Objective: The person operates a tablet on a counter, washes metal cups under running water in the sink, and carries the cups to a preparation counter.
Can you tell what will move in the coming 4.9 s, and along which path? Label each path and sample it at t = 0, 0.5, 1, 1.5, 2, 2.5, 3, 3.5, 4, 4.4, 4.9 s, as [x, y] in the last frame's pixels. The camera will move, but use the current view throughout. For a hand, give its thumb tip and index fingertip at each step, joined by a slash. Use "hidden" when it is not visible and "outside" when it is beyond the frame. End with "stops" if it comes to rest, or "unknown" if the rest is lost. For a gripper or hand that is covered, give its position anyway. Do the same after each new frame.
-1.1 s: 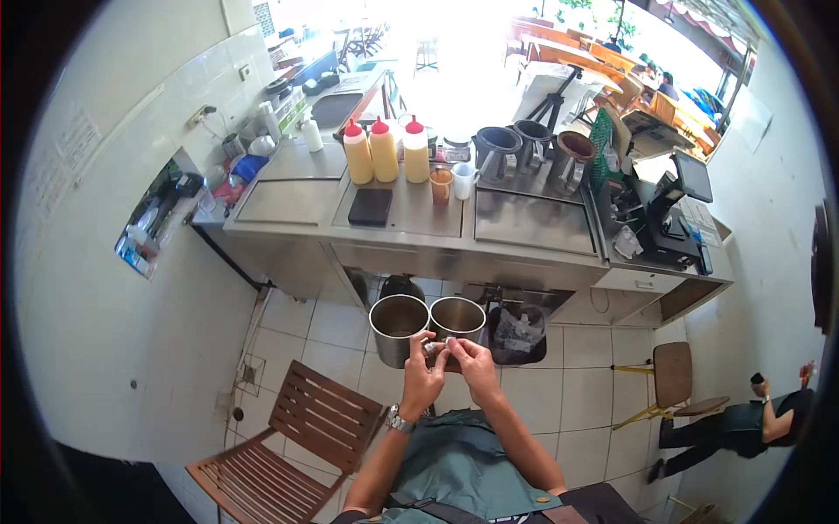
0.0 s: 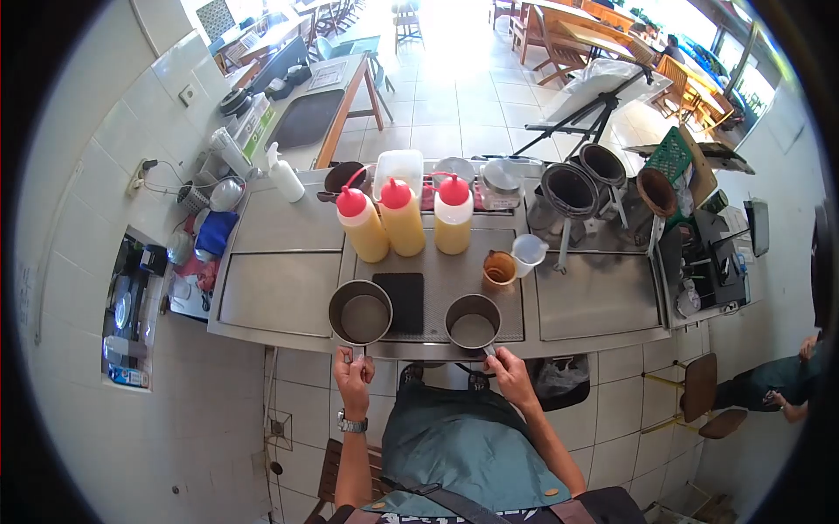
large metal cup with handle: [361, 313] [325, 302] [317, 301] [281, 300] [324, 293] [377, 300] [405, 313] [408, 311] [415, 319] [408, 315] [415, 327]
smaller metal cup with handle: [472, 322] [450, 291] [450, 289] [450, 289] [450, 289] [455, 288] [457, 280] stops
black digital scale: [401, 303] [401, 303] [401, 303] [379, 298] [369, 293] stops
orange-stained measuring cup: [498, 270] [498, 270] [498, 270] [498, 270] [498, 270] [498, 270] [498, 270] [495, 245] [509, 214] stops
clear plastic measuring cup: [527, 254] [527, 254] [527, 254] [527, 254] [527, 254] [527, 254] [527, 254] [527, 254] [527, 254] [519, 243] [524, 229]
left hand: [359, 355]/[353, 361] [316, 334]/[318, 337] [303, 332]/[303, 337] [273, 332]/[271, 338] [298, 324]/[295, 331] [348, 326]/[347, 333] [377, 343]/[383, 348] [388, 349]/[395, 351] [401, 359]/[404, 362] [396, 356]/[398, 361] [403, 369]/[401, 377]
right hand: [491, 356]/[486, 361] [453, 328]/[457, 328] [388, 333]/[416, 312] [352, 322]/[388, 291] [417, 342]/[440, 334] [458, 316]/[452, 325] [513, 297]/[522, 295] [491, 271]/[495, 270] [520, 285]/[545, 270] [509, 257]/[535, 238] [510, 238]/[542, 228]

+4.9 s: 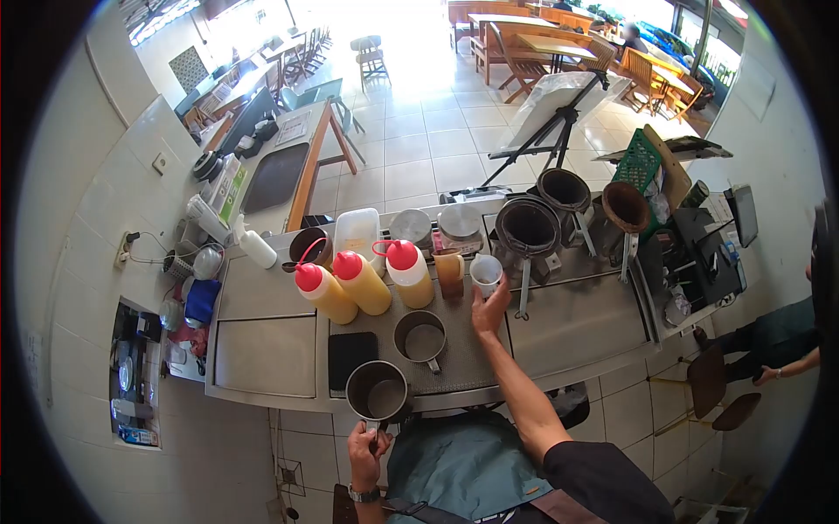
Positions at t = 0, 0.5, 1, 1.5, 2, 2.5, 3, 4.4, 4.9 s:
large metal cup with handle: [378, 392] [363, 382] [339, 363] [332, 357] [328, 356] [331, 354] [340, 361] [396, 337] [399, 341]
smaller metal cup with handle: [419, 337] [419, 337] [419, 337] [419, 337] [419, 337] [419, 337] [419, 337] [461, 339] [455, 337]
orange-stained measuring cup: [450, 274] [432, 268] [435, 285] [434, 284] [442, 283] stops
left hand: [371, 430]/[370, 437] [352, 420]/[353, 426] [324, 398]/[325, 404] [309, 387]/[310, 391] [303, 386]/[300, 391] [307, 385]/[313, 389] [322, 394]/[323, 402] [412, 373]/[414, 379] [425, 376]/[429, 382]
right hand: [472, 287]/[503, 272] [445, 269]/[449, 255] [440, 275]/[441, 262] [442, 288]/[454, 279] [446, 295]/[463, 296] [470, 291]/[501, 265] [430, 336]/[462, 311] [453, 372]/[482, 355] [448, 375]/[475, 367]

